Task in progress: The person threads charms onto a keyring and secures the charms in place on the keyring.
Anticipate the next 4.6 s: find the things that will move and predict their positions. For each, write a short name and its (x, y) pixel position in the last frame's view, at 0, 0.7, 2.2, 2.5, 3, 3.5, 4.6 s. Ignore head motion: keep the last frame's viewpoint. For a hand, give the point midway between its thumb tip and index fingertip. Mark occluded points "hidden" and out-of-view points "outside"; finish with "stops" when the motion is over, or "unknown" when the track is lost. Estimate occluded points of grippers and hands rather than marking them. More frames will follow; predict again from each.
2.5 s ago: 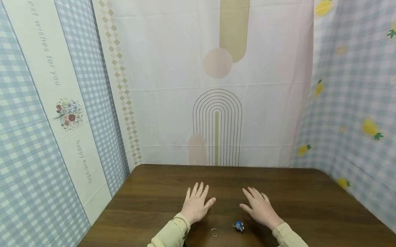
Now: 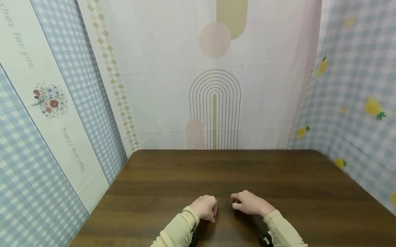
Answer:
small blue charm: hidden (239, 184) (235, 179) (235, 175) (235, 173) hidden hidden
left hand: (214, 219) (223, 193) (222, 180) (225, 177) (227, 176) (227, 174) (226, 171)
right hand: (234, 206) (235, 187) (227, 180) (227, 176) stops

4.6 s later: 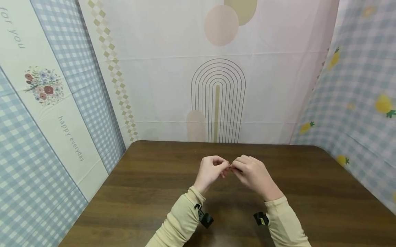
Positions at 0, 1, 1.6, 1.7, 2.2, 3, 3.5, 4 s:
small blue charm: hidden hidden (247, 153) (247, 153) (247, 153) (245, 161) stops
left hand: (230, 164) (233, 155) (236, 149) (236, 149) (236, 150) (234, 156) stops
right hand: (233, 169) (235, 160) (240, 152) (239, 152) (240, 152) (236, 159) stops

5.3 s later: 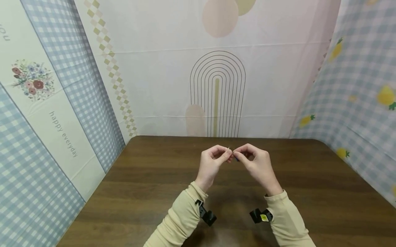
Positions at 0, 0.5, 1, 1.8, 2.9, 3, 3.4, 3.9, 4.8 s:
metal split keyring: (231, 152) (227, 156) (227, 162) (224, 163) (227, 167) (227, 167) (228, 166) (225, 176) (224, 175)
small blue charm: (238, 158) (241, 162) (242, 166) (240, 169) (243, 171) (242, 172) (244, 171) (241, 178) (239, 177)
left hand: (233, 152) (228, 156) (228, 161) (224, 163) (228, 162) (229, 163) (228, 162) (227, 171) (227, 170)
right hand: (236, 153) (231, 158) (232, 165) (229, 165) (231, 169) (232, 169) (233, 167) (229, 177) (228, 174)

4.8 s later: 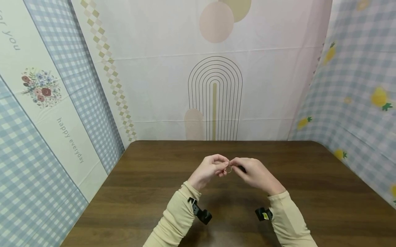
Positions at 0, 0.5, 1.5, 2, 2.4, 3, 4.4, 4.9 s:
metal split keyring: (228, 169) (230, 162) (231, 161) (228, 167) (229, 161) (231, 163) (235, 160) (232, 156)
small blue charm: (243, 169) (245, 165) (246, 164) (244, 168) (246, 165) (246, 165) (248, 161) (248, 159)
left hand: (230, 164) (230, 160) (230, 157) (230, 163) (228, 160) (231, 160) (236, 157) (232, 152)
right hand: (232, 167) (234, 161) (235, 159) (233, 166) (235, 162) (235, 162) (238, 158) (237, 157)

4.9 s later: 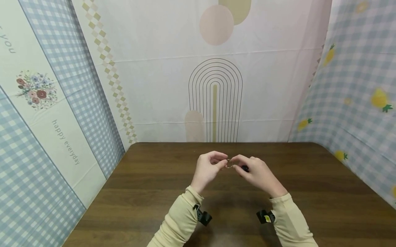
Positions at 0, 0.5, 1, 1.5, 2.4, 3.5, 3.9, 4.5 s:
metal split keyring: (228, 164) (230, 167) (228, 166) (226, 176) (221, 179) (226, 172) (236, 170) (223, 200)
small blue charm: (245, 168) (244, 170) (244, 172) (240, 179) (237, 184) (244, 171) (247, 167) (236, 199)
left hand: (229, 159) (232, 163) (228, 163) (228, 172) (223, 173) (229, 167) (236, 167) (225, 196)
right hand: (234, 165) (235, 167) (233, 167) (230, 176) (227, 181) (234, 171) (238, 170) (229, 195)

